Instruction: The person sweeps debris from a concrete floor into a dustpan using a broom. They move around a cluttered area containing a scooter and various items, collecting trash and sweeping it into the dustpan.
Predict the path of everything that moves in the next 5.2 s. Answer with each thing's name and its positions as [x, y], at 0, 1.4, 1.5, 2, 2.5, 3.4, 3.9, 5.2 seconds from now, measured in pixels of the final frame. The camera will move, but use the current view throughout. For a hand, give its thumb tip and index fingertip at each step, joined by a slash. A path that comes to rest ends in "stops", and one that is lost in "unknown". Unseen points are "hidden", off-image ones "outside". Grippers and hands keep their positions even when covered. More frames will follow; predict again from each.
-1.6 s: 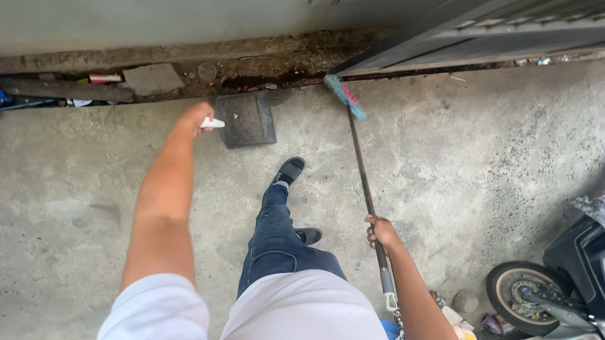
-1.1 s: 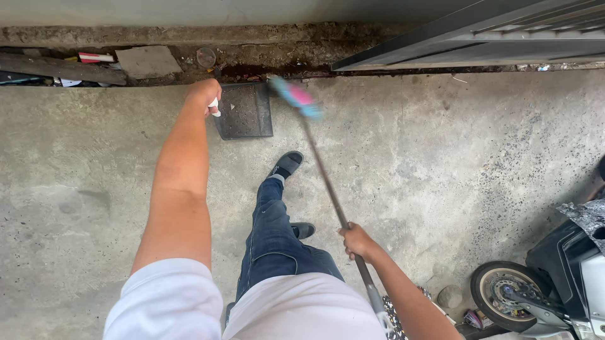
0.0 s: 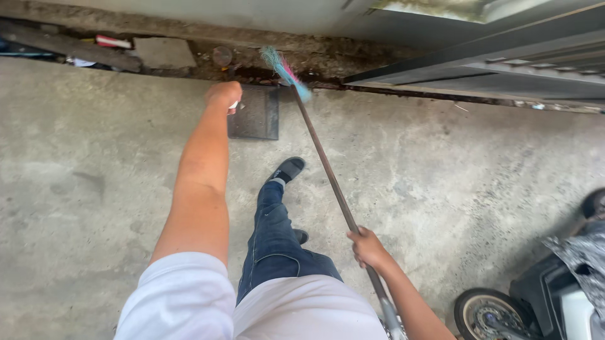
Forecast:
broom with blue and pink bristles: [332, 179] [323, 216] [312, 211] [282, 185] [222, 196] [192, 202] [197, 212] [211, 325]
black dustpan with white handle: [252, 113] [186, 147] [173, 145] [168, 117] [161, 116] [155, 116] [155, 124] [81, 194]
left hand: [237, 95]/[237, 99] [125, 159]/[128, 158] [125, 153]/[128, 154] [129, 109]/[131, 110] [140, 93]/[141, 96] [138, 94]/[139, 101] [142, 100]/[143, 108] outside
right hand: [348, 233]/[350, 237] [321, 257]/[318, 262] [310, 248]/[308, 253] [277, 222]/[276, 227] [230, 244]/[234, 247] [200, 267]/[202, 273] [216, 279]/[210, 287] outside

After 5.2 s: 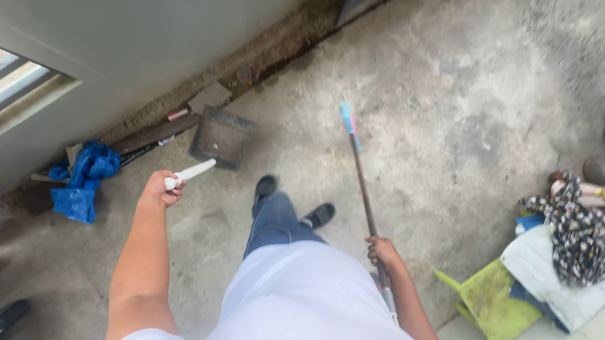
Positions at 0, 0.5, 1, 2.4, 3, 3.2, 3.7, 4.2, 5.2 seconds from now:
broom with blue and pink bristles: [365, 196] [308, 144] [277, 104] [247, 135] [237, 126] [227, 109] [246, 115] [268, 139] [432, 108]
black dustpan with white handle: [220, 139] [210, 127] [203, 99] [200, 99] [201, 101] [204, 98] [202, 99] [214, 100] [391, 36]
left hand: [174, 173]/[181, 172] [198, 130]/[200, 137] [196, 102]/[195, 104] [185, 92]/[187, 96] [186, 93]/[186, 96] [191, 96]/[192, 100] [193, 104]/[194, 108] [207, 111]/[203, 113] [354, 52]/[355, 56]
right hand: [367, 239]/[369, 241] [327, 181]/[325, 180] [283, 128]/[284, 129] [257, 155]/[260, 164] [251, 144]/[250, 152] [233, 128]/[234, 132] [247, 127]/[252, 123] [273, 164]/[279, 156] [423, 122]/[423, 123]

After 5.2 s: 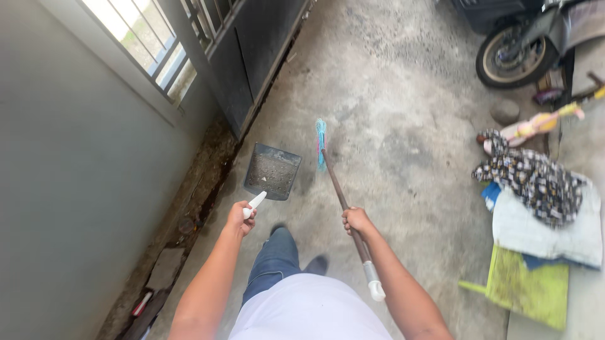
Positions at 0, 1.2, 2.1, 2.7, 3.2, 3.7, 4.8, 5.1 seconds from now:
broom with blue and pink bristles: [341, 198] [355, 37] [337, 33] [328, 29] [330, 36] [329, 40] [334, 39] [325, 40]
black dustpan with white handle: [271, 173] [292, 46] [278, 45] [275, 47] [275, 46] [274, 44] [272, 64] [271, 64]
left hand: [250, 204]/[253, 203] [284, 73]/[284, 76] [266, 71]/[267, 75] [268, 71]/[269, 74] [267, 66]/[267, 70] [268, 65]/[267, 68] [263, 85]/[263, 89] [266, 88]/[266, 91]
right hand: [343, 214]/[343, 214] [362, 47]/[363, 48] [343, 38]/[342, 37] [343, 32]/[341, 34] [345, 31]/[339, 36] [348, 33]/[341, 39] [349, 33]/[341, 39] [337, 40]/[333, 42]

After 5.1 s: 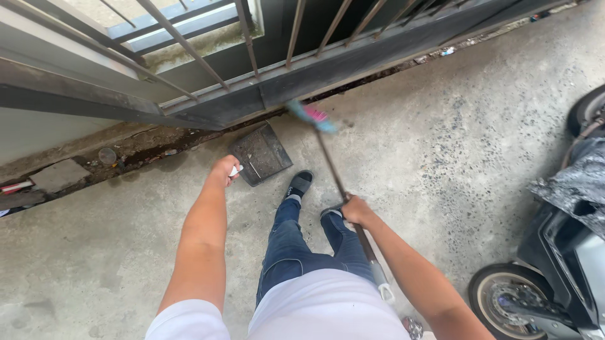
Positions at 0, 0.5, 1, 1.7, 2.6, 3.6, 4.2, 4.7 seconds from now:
broom with blue and pink bristles: [339, 187] [346, 195] [334, 218] [373, 195] [366, 199] [330, 272] [269, 334] [325, 331]
black dustpan with white handle: [260, 155] [263, 155] [264, 153] [336, 139] [337, 147] [321, 147] [320, 146] [338, 144]
left hand: [238, 166]/[236, 167] [237, 165]/[236, 166] [232, 172]/[232, 173] [307, 169]/[309, 168] [378, 200]/[375, 204] [346, 271]/[342, 274] [269, 331]/[275, 326] [322, 318]/[318, 315]
right hand: [344, 207]/[346, 194] [353, 213]/[349, 197] [346, 237]/[340, 216] [370, 204]/[368, 204] [370, 200]/[361, 204] [339, 148]/[348, 128] [358, 158]/[350, 153] [421, 135]/[411, 133]

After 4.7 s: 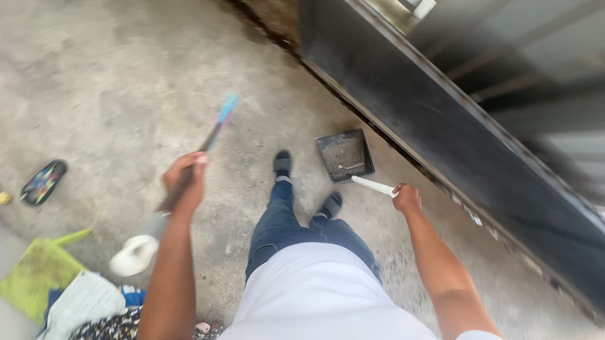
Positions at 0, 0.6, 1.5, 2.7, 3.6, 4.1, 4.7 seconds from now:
broom with blue and pink bristles: [192, 168] [196, 191] [64, 119] [159, 65] [189, 99] [182, 58] [182, 136]
black dustpan with white handle: [345, 158] [378, 199] stops
left hand: [202, 159]/[202, 157] [206, 182]/[207, 184] [113, 125]/[113, 124] [180, 108]/[183, 102] [211, 134]/[212, 127] [192, 87]/[197, 88] [194, 155]/[198, 155]
right hand: [398, 200]/[395, 192] [432, 253]/[433, 240] [57, 160]/[60, 154] [116, 71]/[108, 71] [132, 88]/[133, 92] [124, 70]/[127, 70] [106, 145]/[121, 156]

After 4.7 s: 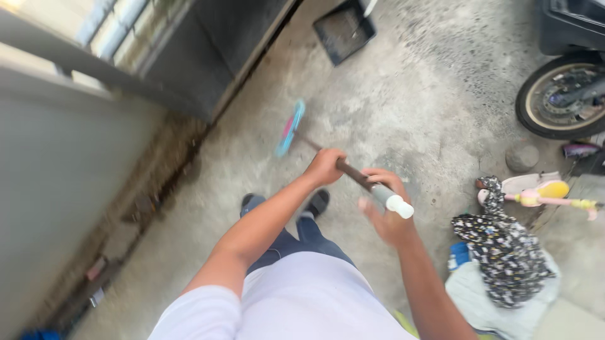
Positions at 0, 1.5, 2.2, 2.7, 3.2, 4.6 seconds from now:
broom with blue and pink bristles: [333, 161] [256, 212] [224, 239] [248, 161] [209, 280] [235, 288]
left hand: [340, 168]/[341, 163] [199, 262]/[201, 254] [212, 241]/[206, 235] [204, 183]/[195, 176] [196, 275]/[198, 270] outside
right hand: [362, 201]/[372, 184] [274, 185]/[272, 194] [250, 210]/[248, 212] [263, 148]/[260, 153] [236, 254]/[234, 255] [257, 242]/[253, 247]

